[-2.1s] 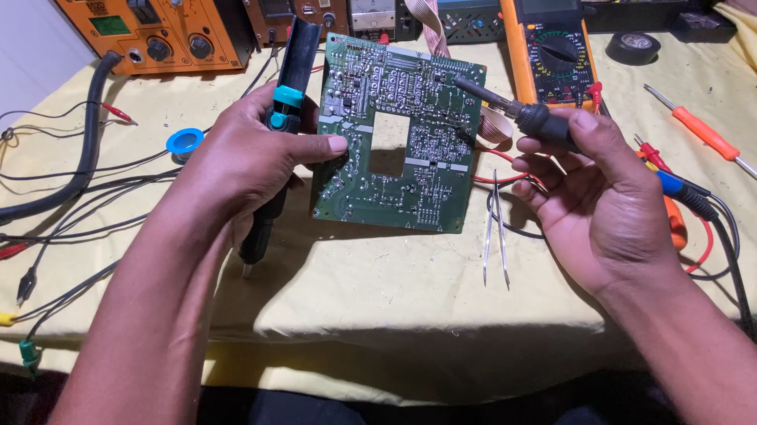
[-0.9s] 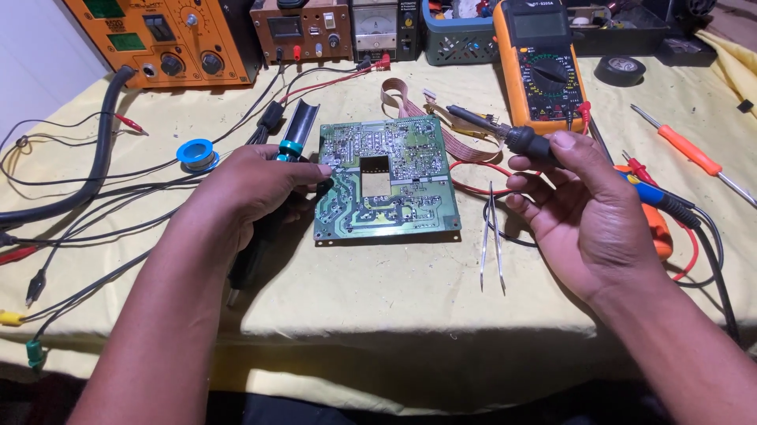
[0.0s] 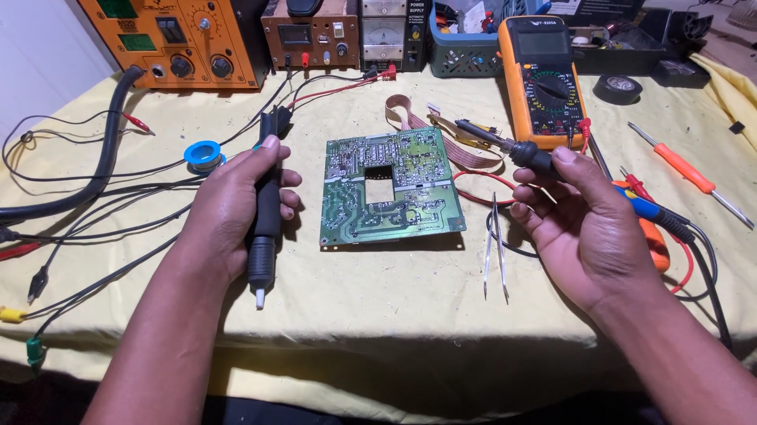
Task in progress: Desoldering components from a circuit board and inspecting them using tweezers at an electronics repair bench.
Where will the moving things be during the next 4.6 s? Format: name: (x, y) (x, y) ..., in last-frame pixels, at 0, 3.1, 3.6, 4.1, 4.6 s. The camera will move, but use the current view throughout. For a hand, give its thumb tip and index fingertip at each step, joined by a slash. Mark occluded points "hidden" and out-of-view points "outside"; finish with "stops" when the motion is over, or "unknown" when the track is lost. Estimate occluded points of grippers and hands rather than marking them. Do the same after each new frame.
black and teal desoldering pump: (266, 207) (273, 179) (332, 111) (593, 97) (662, 180)
soldering iron: (539, 159) (697, 18) stops
left hand: (277, 140)/(287, 154) (247, 129)/(284, 151) (295, 42)/(331, 71) (388, 180)/(375, 162) (425, 234)/(395, 194)

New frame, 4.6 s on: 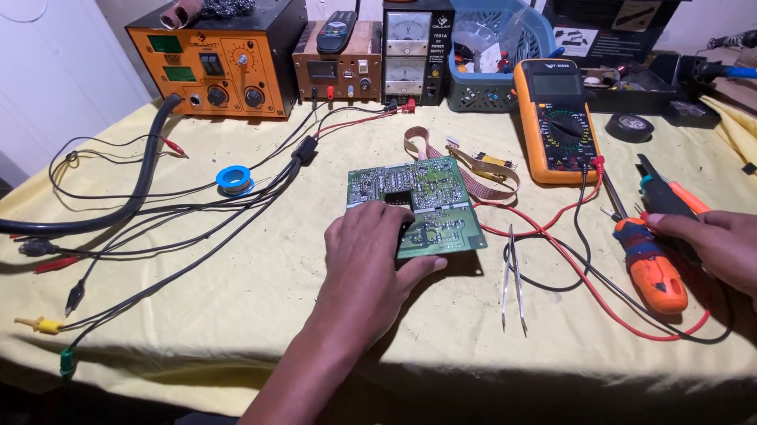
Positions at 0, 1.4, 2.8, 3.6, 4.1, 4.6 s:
circuit board with ribbon cable: (414, 210) (358, 199) stops
metal tweezers: (512, 277) (506, 200) (445, 201) (444, 201) (445, 202) (430, 170)
left hand: (443, 259)/(414, 220) (289, 164)/(309, 194) (321, 198)/(287, 188) (323, 199)/(289, 186) (323, 200)/(290, 184) (323, 198)/(287, 181)
right hand: (660, 201)/(674, 219) (515, 212)/(503, 211) (441, 205)/(423, 205) (440, 201)/(427, 197) (440, 203)/(430, 196) (419, 192)/(431, 204)

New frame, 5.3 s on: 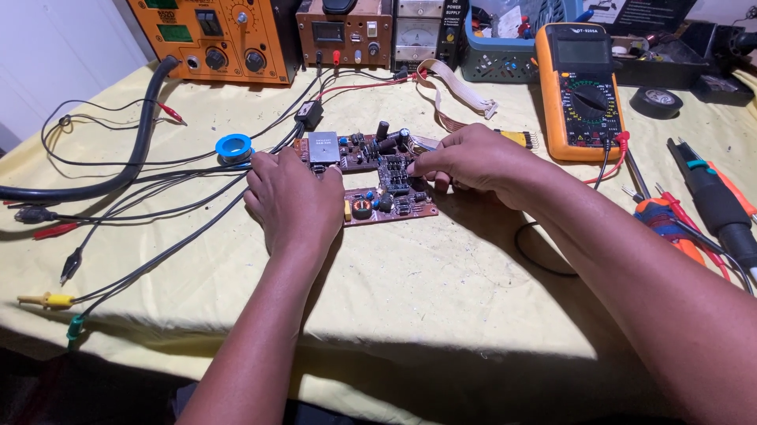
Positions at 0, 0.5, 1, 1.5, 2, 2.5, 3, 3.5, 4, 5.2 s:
metal tweezers: (432, 144) (435, 148) (430, 145) (430, 146) (430, 145) (429, 147) (429, 146) (438, 139) (461, 177) (451, 182)
right hand: (410, 181)/(428, 187) (426, 177)/(442, 183) (414, 169)/(432, 182) (418, 176)/(438, 183) (417, 176)/(437, 180) (418, 178)/(438, 181) (419, 177)/(438, 180) (422, 166)/(435, 176) (462, 176)/(444, 177) (456, 185)/(445, 202)

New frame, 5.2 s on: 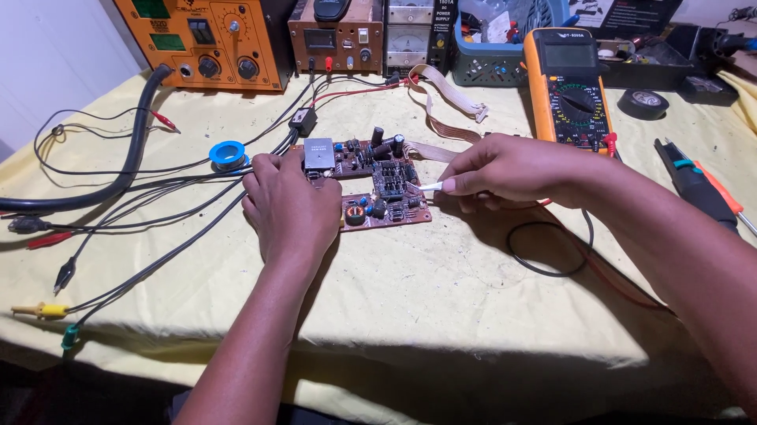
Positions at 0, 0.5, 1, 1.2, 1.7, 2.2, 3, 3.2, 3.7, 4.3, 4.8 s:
metal tweezers: (444, 185) (447, 183) (447, 182) (450, 182) (456, 176) (453, 177) (448, 177) stops
right hand: (449, 188)/(438, 205) (441, 181)/(450, 202) (437, 179)/(444, 197) (446, 177)/(454, 192) (454, 182)/(444, 188) (452, 179)/(438, 167) (448, 180)/(433, 166) (446, 182)/(430, 168) (443, 175)/(429, 165) stops

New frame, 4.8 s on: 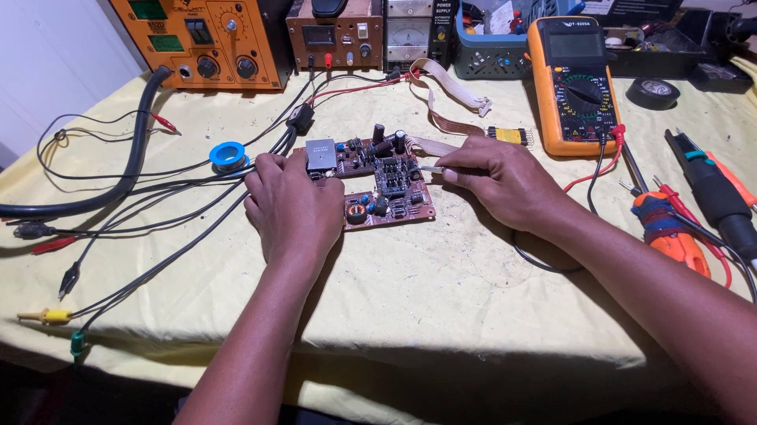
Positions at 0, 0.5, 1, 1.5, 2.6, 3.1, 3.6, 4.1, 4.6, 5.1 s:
metal tweezers: (447, 170) (447, 168) (448, 153) (482, 149) (492, 173) (481, 186) (524, 154) (515, 157) (490, 183) (480, 192)
small black capacitor: hidden hidden hidden (443, 160) (445, 176) (445, 176) (508, 106) (496, 104) (459, 138) (444, 153)
left hand: (324, 188)/(303, 159) (324, 190)/(304, 159) (326, 189)/(305, 159) (324, 189)/(304, 158) (323, 189)/(301, 158) (324, 190)/(302, 158) (325, 182)/(312, 156) (326, 181)/(311, 155) (405, 153)/(410, 150) (434, 157)/(440, 159)
right hand: (446, 168)/(431, 162) (445, 167)/(430, 160) (450, 152)/(432, 145) (483, 149)/(467, 141) (494, 178)/(483, 170) (485, 184)/(470, 177) (528, 160)/(517, 139) (517, 165)/(505, 146) (491, 193)/(473, 188) (485, 203)/(466, 200)

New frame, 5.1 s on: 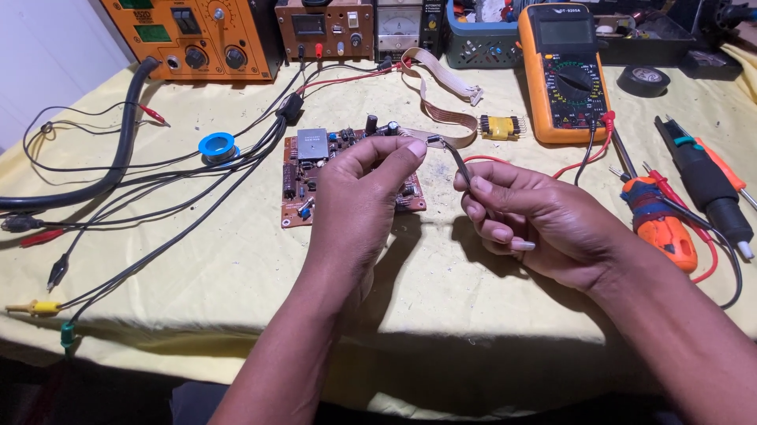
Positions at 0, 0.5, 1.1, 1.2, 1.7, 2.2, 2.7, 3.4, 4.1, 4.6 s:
metal tweezers: (468, 179) (465, 181) (477, 156) (470, 158) (467, 153) (415, 168) (412, 171) (409, 141) stops
small black capacitor: (433, 141) (426, 141) (435, 169) (435, 169) (435, 169) hidden hidden hidden hidden hidden
left hand: (421, 143)/(427, 146) (412, 134)/(423, 160) (315, 170)/(315, 161) (319, 176)/(314, 167) (319, 191)/(312, 171) (314, 193)/(312, 173) (313, 192)/(313, 174) (312, 193)/(305, 169) (311, 194)/(293, 162) (314, 193)/(294, 160)
right hand: (474, 190)/(455, 187) (468, 193)/(451, 188) (489, 158)/(473, 146) (483, 161)/(466, 151) (484, 166)/(473, 155) (427, 173)/(419, 175) (424, 174)/(415, 178) (420, 151)/(413, 148) (405, 167)/(393, 153) (405, 168)/(393, 153)

